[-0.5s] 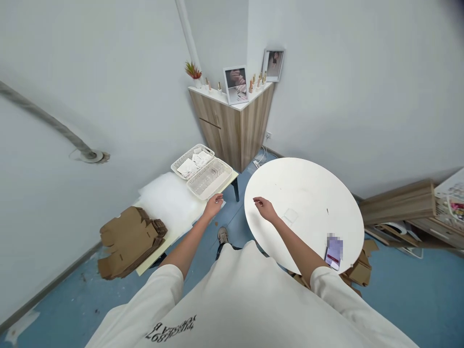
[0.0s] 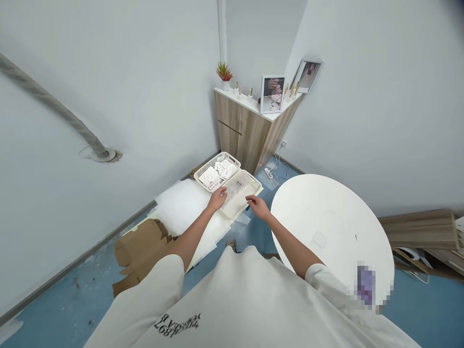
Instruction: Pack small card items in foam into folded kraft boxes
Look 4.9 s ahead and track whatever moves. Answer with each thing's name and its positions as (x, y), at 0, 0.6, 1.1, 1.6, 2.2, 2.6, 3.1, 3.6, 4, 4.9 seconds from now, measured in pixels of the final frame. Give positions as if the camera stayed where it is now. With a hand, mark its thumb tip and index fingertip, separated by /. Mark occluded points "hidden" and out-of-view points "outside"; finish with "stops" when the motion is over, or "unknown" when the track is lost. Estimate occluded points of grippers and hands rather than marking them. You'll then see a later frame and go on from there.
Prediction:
small card of dark press-on nails: hidden hidden (219, 170) (218, 169) (283, 197) (319, 228) (332, 245) (319, 249) (318, 248) (317, 245)
left hand: (226, 194)/(228, 189) (219, 176)/(219, 173) (221, 173)/(221, 170) (218, 169)/(220, 168) (275, 196)/(275, 193) (313, 230)/(312, 224) (326, 246)/(325, 241) (313, 249)/(313, 244) (312, 248)/(310, 242) (319, 237)/(317, 229)
right hand: (249, 201)/(245, 199) (237, 186)/(234, 185) (239, 183)/(236, 182) (235, 182)/(232, 178) (287, 201)/(285, 200) (326, 233)/(323, 231) (337, 251)/(334, 252) (324, 257)/(320, 256) (325, 258)/(320, 254) (338, 242)/(331, 239)

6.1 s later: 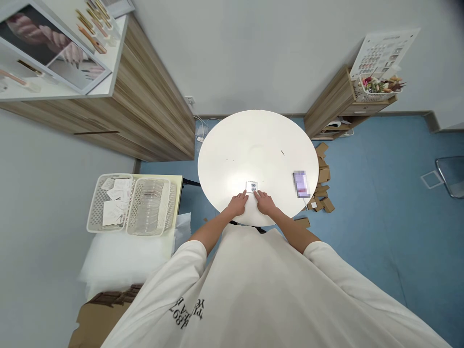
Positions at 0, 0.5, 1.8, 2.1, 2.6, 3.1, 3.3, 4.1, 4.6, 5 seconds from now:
small clear plastic hinged case: (252, 188) (251, 186) (238, 178) stops
small card of dark press-on nails: (252, 188) (251, 186) (238, 178) stops
left hand: (245, 209)/(250, 197) (245, 208)/(250, 197) (225, 205)/(227, 196) (227, 218)/(229, 208) (212, 248)/(214, 237) (167, 272)/(170, 260) (161, 280)/(164, 268) (149, 279)/(147, 264) (140, 281)/(137, 264) (149, 293)/(148, 274)
right hand: (259, 204)/(254, 192) (258, 204)/(254, 191) (244, 210)/(245, 196) (248, 216)/(247, 205) (230, 238)/(226, 229) (188, 261)/(185, 253) (174, 271)/(173, 262) (164, 272)/(168, 259) (166, 273)/(168, 262) (147, 275)/(145, 268)

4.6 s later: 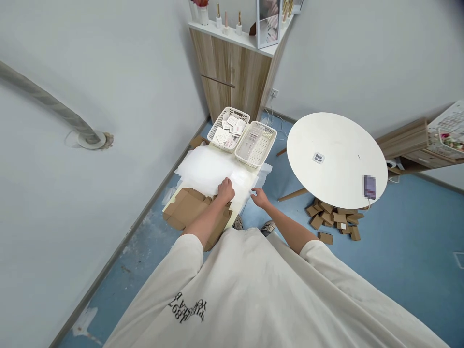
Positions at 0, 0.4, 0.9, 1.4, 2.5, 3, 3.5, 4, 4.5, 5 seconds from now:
white foam sheet: (216, 173) (216, 173) (216, 173) (220, 177) (241, 178) (286, 179) (319, 174) (330, 167) (330, 165) (336, 166)
left hand: (232, 190)/(231, 179) (243, 199)/(244, 188) (236, 196)/(235, 188) (236, 196)/(236, 186) (252, 195)/(254, 186) (282, 187)/(283, 180) (313, 181)/(311, 176) (323, 182)/(320, 178) (314, 172)/(314, 170) (318, 175)/(317, 174)
right hand: (253, 195)/(251, 190) (247, 186)/(244, 181) (252, 192)/(250, 188) (251, 193)/(249, 190) (267, 178)/(264, 176) (309, 177)/(306, 175) (337, 171)/(332, 170) (342, 164)/(341, 158) (329, 179)/(325, 177) (334, 181)/(332, 177)

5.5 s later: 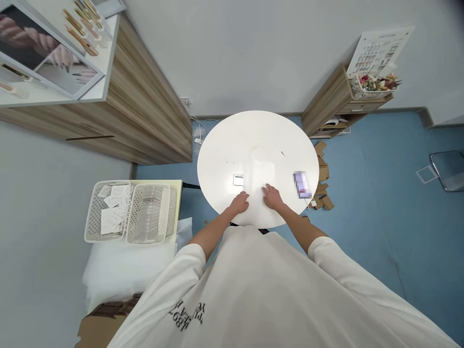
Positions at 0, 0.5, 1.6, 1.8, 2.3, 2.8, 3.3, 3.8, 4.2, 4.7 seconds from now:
small clear plastic hinged case: (239, 180) (240, 179) (261, 186) (262, 186) (261, 183) (258, 186) (264, 185) (257, 196) (255, 192) (255, 183)
small card of dark press-on nails: (239, 180) hidden (262, 186) (262, 186) (261, 182) hidden hidden hidden hidden hidden
left hand: (246, 202)/(249, 196) (236, 186)/(243, 178) (258, 191)/(264, 185) (259, 192)/(263, 185) (255, 189)/(256, 189) (258, 194)/(266, 190) (254, 189)/(262, 184) (253, 203)/(256, 194) (253, 195)/(255, 193) (252, 193)/(256, 181)
right hand: (265, 197)/(263, 188) (265, 201)/(263, 192) (270, 205)/(266, 202) (271, 203)/(267, 202) (269, 190)/(270, 189) (272, 186)/(270, 187) (274, 184)/(276, 176) (262, 202)/(257, 194) (260, 194)/(257, 193) (260, 182)/(260, 176)

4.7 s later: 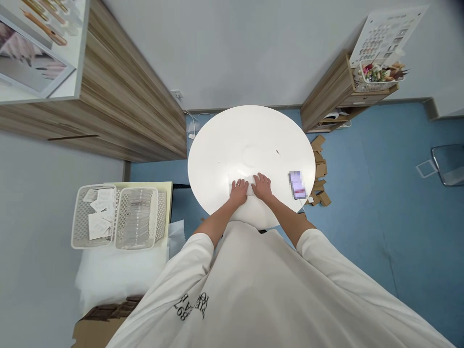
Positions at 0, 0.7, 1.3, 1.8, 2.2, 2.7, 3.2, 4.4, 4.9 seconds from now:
small clear plastic hinged case: (249, 185) (245, 188) (240, 188) (237, 190) (238, 189) (245, 185) (245, 190) (240, 186) (242, 184)
white foam sheet: (246, 184) (246, 189) (240, 187) (238, 189) (237, 187) (245, 181) (245, 184) stops
left hand: (245, 195)/(249, 182) (242, 205)/(249, 195) (238, 206)/(246, 196) (232, 194)/(227, 187) (235, 192)/(230, 190) (244, 192)/(245, 189) (239, 194)/(244, 188) (240, 195)/(236, 185) (241, 202)/(240, 187)
right hand: (253, 184)/(253, 177) (255, 190)/(263, 188) (248, 193)/(247, 192) (247, 195)/(245, 186) (247, 195)/(245, 186) (247, 195)/(246, 186) (251, 199)/(246, 193) (245, 186)/(243, 182) (247, 190)/(246, 185)

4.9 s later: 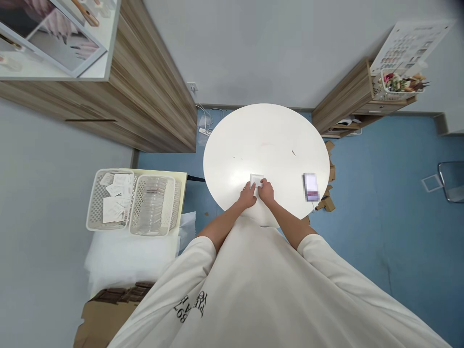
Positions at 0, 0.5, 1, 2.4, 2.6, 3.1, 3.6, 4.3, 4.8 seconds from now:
small clear plastic hinged case: (257, 181) (231, 175) (219, 173) stops
white foam sheet: (257, 181) (231, 175) (219, 173) stops
flat kraft box blank: (102, 322) (102, 322) (102, 322) (102, 322) (102, 322) (102, 322) (125, 311) (113, 322) (106, 328)
left hand: (255, 198)/(255, 184) (231, 192)/(230, 177) (218, 191)/(220, 176) (243, 251)/(241, 236) (234, 261)/(230, 246) (171, 317)/(165, 306) outside/(135, 342) outside outside
right hand: (262, 187)/(261, 183) (237, 186)/(234, 176) (228, 189)/(222, 175) (257, 244)/(255, 232) (249, 252)/(246, 239) (185, 297)/(180, 285) (144, 336)/(138, 329) (134, 339)/(134, 328) outside/(121, 342)

